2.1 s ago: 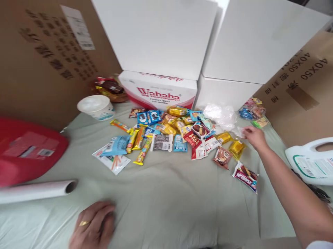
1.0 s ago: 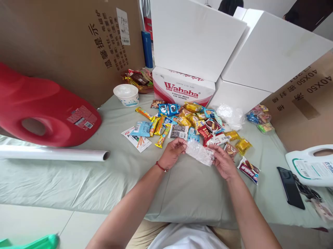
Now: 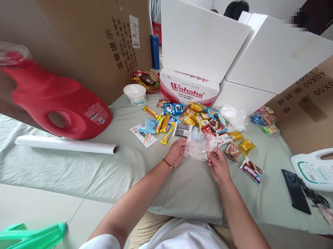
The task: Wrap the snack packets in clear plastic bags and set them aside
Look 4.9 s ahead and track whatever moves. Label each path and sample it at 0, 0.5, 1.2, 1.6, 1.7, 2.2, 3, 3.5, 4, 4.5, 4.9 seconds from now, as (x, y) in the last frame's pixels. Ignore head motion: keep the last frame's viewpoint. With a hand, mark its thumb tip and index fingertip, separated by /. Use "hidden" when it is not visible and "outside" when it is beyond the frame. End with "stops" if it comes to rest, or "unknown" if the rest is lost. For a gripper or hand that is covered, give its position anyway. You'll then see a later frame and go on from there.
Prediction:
clear plastic bag: (198, 147) (194, 148) (200, 145) (199, 145) (200, 144) (195, 153) (199, 149) (197, 160) (202, 163) (201, 158) (197, 152)
left hand: (188, 141)/(188, 143) (190, 140)/(186, 146) (187, 137)/(188, 142) (198, 149)/(192, 150) (197, 148)/(191, 149) (194, 144)/(192, 147) (175, 132)/(180, 136) (180, 131)/(187, 132) (186, 135)/(191, 132) (174, 128)/(187, 136) (184, 134)/(185, 137)
right hand: (208, 153)/(211, 153) (207, 156)/(209, 154) (203, 150)/(202, 152) (206, 148)/(206, 149) (209, 148)/(209, 149) (201, 165)/(196, 163) (215, 156)/(215, 158) (236, 160)/(236, 160) (206, 137)/(206, 136) (197, 136)/(200, 136) (192, 136)/(191, 138)

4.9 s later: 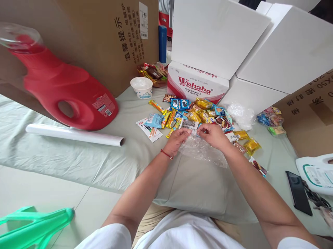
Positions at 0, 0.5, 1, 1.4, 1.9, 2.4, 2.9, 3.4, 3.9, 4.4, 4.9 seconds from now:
clear plastic bag: (203, 149) (203, 149) (209, 151) (209, 149) (206, 150) (208, 151) (207, 151) (211, 150) (201, 158) (202, 162) (203, 146)
left hand: (191, 130)/(191, 133) (192, 134)/(190, 134) (199, 140)/(198, 139) (197, 142)/(199, 140) (195, 139)/(195, 137) (195, 141)/(198, 139) (195, 142)/(197, 141) (198, 146)/(201, 147) (195, 149)/(192, 147) (195, 144)/(199, 146) (196, 150)/(193, 150)
right hand: (199, 133)/(197, 134) (199, 132)/(199, 132) (206, 131)/(201, 134) (206, 129)/(201, 135) (201, 129)/(203, 135) (200, 134)/(202, 138) (202, 138)/(203, 139) (205, 127)/(207, 131) (211, 148)/(208, 147) (208, 146)/(204, 150) (213, 132)/(210, 131)

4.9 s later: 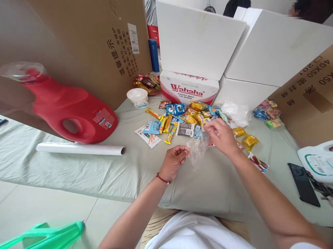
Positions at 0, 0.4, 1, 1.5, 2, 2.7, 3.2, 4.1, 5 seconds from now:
clear plastic bag: (198, 147) (201, 147) (202, 149) (208, 159) (197, 168) (199, 172) (200, 172) (216, 176) (201, 177)
left hand: (191, 151)/(190, 151) (194, 155)/(192, 155) (198, 146)/(194, 141) (202, 149)/(203, 154) unknown
right hand: (206, 131)/(204, 131) (207, 147)/(208, 151) (207, 162)/(206, 165) (214, 154)/(213, 148) (206, 143)/(205, 149) (219, 156)/(218, 160) (215, 151)/(214, 155) (206, 177)/(204, 166) (204, 164)/(202, 168)

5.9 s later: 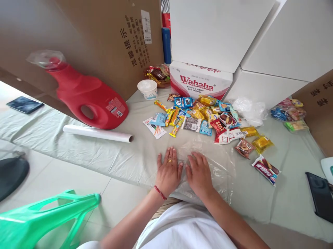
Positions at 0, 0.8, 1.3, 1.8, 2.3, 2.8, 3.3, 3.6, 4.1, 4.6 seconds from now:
clear plastic bag: (206, 172) (207, 166) (195, 161) (201, 163) (195, 172) (201, 172) (199, 165) stops
translucent pink bowl: (158, 82) (158, 82) (158, 82) (158, 82) (158, 82) (158, 82) (158, 82) (158, 82) (157, 81) (144, 77)
bunch of brown and yellow snack packets: (158, 74) (158, 74) (158, 74) (158, 74) (158, 74) (158, 74) (158, 74) (158, 74) (158, 77) (148, 72)
white paper bowl: (148, 89) (148, 89) (148, 89) (148, 89) (148, 89) (148, 89) (148, 89) (148, 89) (148, 89) (135, 97)
left hand: (180, 163)/(177, 149) (192, 141)/(190, 141) (184, 134)/(180, 134) unknown
right hand: (189, 165)/(186, 159) (178, 164)/(173, 156) (178, 171)/(170, 165) (172, 185)/(166, 174) (199, 168)/(195, 158) (218, 135)/(216, 135) (189, 125)/(190, 120) (176, 103)/(178, 104) (159, 88)/(159, 88) (150, 87)/(148, 87)

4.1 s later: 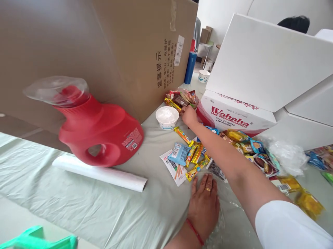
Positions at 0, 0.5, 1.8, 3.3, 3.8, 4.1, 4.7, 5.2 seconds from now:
translucent pink bowl: (182, 105) (177, 106) outside outside stops
bunch of brown and yellow snack packets: (181, 100) (176, 97) (217, 145) stops
white paper bowl: (168, 118) (159, 125) (164, 123) stops
bunch of yellow snack bars: hidden hidden hidden hidden (241, 151) (246, 153) (258, 151) (231, 214)
right hand: (183, 113)/(181, 112) (181, 117)/(177, 117) outside (239, 146)/(224, 139) (254, 158)/(236, 142) (247, 158)/(240, 147) (260, 160)/(261, 154) (235, 237)/(229, 210)

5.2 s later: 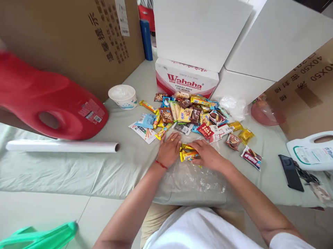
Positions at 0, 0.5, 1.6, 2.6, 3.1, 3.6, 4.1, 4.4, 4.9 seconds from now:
clear plastic bag: (194, 173) (194, 173) (194, 173) (194, 173) (196, 166) (192, 153) (193, 150) (195, 151) (195, 157)
bunch of yellow snack bars: (189, 152) (186, 161) (194, 160) (203, 157) (205, 156) (205, 156) (205, 156) (205, 156) (202, 156)
left hand: (180, 143)/(182, 137) (179, 142)/(182, 138) (174, 146)/(176, 137) (174, 170)/(180, 156) (174, 194)/(177, 185) (170, 151)/(167, 154) (198, 164)/(206, 155) (196, 158)/(200, 152) (193, 156)/(194, 157)
right hand: (192, 163)/(188, 149) (190, 166)/(184, 155) (201, 166)/(191, 150) (205, 168)/(201, 152) (222, 179)/(217, 179) (215, 147)/(215, 151) (212, 139)/(212, 141) (196, 136)/(196, 131) (207, 159)/(195, 158)

